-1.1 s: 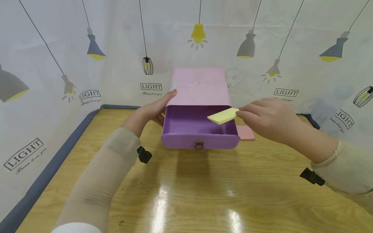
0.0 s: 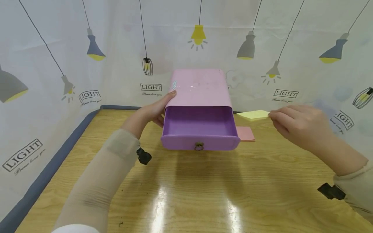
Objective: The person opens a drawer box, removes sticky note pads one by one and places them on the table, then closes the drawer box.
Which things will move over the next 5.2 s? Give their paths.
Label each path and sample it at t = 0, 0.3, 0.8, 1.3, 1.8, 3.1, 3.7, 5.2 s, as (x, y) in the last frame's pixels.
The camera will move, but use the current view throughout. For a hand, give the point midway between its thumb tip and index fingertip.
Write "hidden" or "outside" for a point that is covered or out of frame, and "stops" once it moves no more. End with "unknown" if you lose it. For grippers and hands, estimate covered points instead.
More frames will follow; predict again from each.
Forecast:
yellow sticky note pad: (254, 115) (257, 118) (265, 120) (271, 124) (271, 128) (264, 133) (263, 133) (261, 133)
right hand: (267, 116) (269, 119) (274, 121) (275, 125) (276, 129) (271, 142) (269, 141) (257, 136)

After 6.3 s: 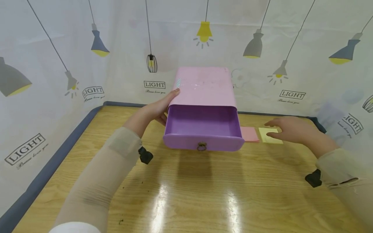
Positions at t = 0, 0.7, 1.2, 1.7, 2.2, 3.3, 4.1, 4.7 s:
purple drawer with ring handle: (203, 129) (203, 129) (203, 129) (203, 129) (204, 129) (205, 126) (204, 118) (204, 114)
right hand: (262, 131) (253, 132) (246, 137) (240, 142) (240, 141) (242, 137) (236, 122) (237, 118)

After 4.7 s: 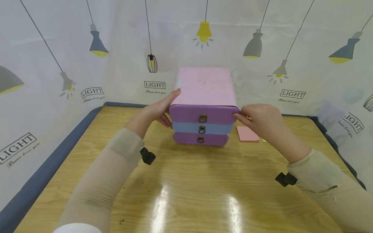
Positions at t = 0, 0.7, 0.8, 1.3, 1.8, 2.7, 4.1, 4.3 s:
left hand: (181, 102) (180, 102) (180, 102) (180, 101) (181, 100) (182, 92) (186, 98) (185, 98)
right hand: (237, 118) (237, 116) (237, 116) (222, 128) (211, 135) (206, 136) stops

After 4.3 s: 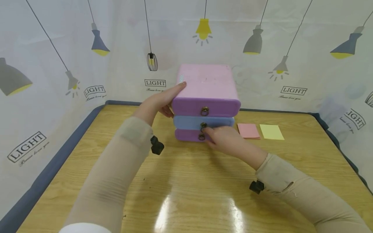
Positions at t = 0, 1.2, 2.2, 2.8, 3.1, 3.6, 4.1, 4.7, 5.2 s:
blue drawer with ring handle: (204, 122) (203, 123) (204, 130) (204, 133) (203, 135) (203, 138) stops
right hand: (205, 135) (204, 136) (206, 145) (207, 150) (207, 153) (206, 158) (206, 159) (207, 164) (205, 149)

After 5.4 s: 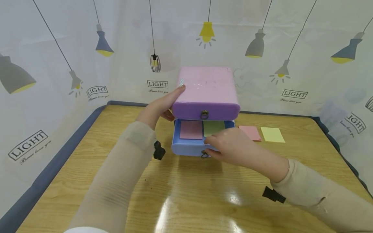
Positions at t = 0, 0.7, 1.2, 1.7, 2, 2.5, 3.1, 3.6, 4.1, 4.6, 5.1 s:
yellow sticky note pad: (214, 128) (214, 128) hidden hidden hidden hidden hidden hidden (204, 132) stops
right hand: (208, 146) (207, 139) (207, 138) (207, 137) (209, 135) (208, 133) (207, 132) (209, 132) (211, 130) (212, 131) (214, 130)

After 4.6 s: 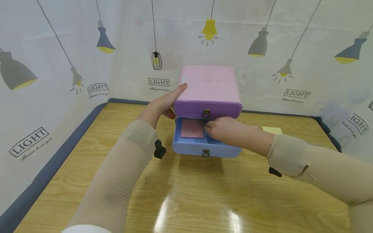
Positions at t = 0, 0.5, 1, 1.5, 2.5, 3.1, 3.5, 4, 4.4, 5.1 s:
yellow sticky note pad: (207, 130) (207, 131) (213, 135) (226, 132) (259, 130) (271, 130) (282, 128) (289, 129) (291, 129) (294, 128)
right hand: (213, 131) (216, 129) (219, 136) (234, 130) (265, 128) (276, 127) (285, 125) (291, 126) (290, 124) (294, 125)

